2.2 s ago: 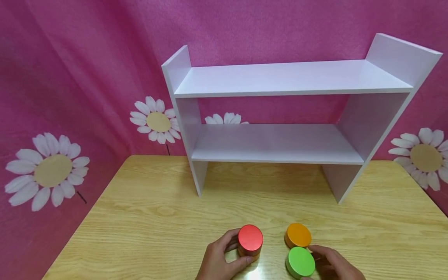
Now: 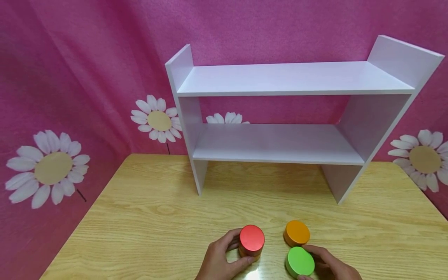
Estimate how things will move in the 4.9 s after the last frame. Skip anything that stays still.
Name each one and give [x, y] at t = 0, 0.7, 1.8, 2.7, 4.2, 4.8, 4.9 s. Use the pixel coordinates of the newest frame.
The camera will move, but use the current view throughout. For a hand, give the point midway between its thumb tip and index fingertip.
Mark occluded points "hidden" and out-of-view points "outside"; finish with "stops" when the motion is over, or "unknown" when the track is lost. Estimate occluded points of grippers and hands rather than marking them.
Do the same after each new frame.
round green tin: [300, 262] [299, 259] [288, 242] [275, 235] [259, 235] stops
right hand: [296, 255] [294, 251] [287, 238] [275, 231] [262, 231] stops

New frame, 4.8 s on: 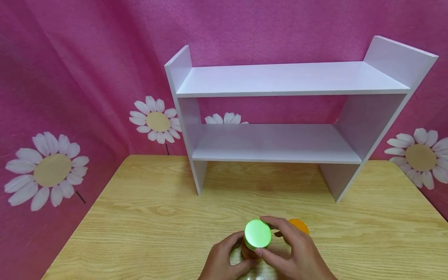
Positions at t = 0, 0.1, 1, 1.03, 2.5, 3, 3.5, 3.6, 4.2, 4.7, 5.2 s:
right hand: [259, 230] [259, 230] [259, 230] [259, 230] [268, 223] [272, 219] [277, 216] [278, 215] [284, 211] stops

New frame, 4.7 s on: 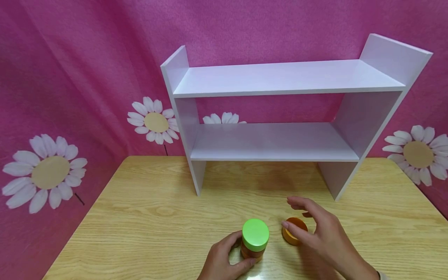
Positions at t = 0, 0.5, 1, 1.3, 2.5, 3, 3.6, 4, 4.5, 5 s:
round orange tin: [295, 230] [295, 230] [295, 230] [295, 230] [294, 231] [295, 230] [296, 227] [297, 226] [296, 220] [295, 218]
right hand: [285, 208] [286, 210] [285, 216] [285, 220] [289, 226] [291, 225] [292, 223] [293, 220] [292, 215] [290, 212]

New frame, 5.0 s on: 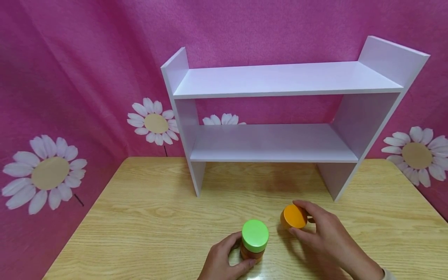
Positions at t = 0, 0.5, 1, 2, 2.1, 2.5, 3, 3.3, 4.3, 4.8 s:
round orange tin: [294, 218] [294, 216] [294, 214] [292, 214] [292, 214] [290, 213] [289, 213] [288, 213] [284, 212] [278, 216]

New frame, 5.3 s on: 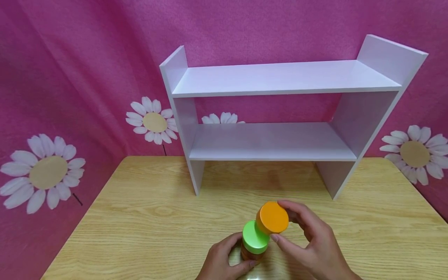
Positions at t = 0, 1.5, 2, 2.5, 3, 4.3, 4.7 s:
round orange tin: [272, 219] [261, 228] stops
right hand: [276, 216] [266, 224] stops

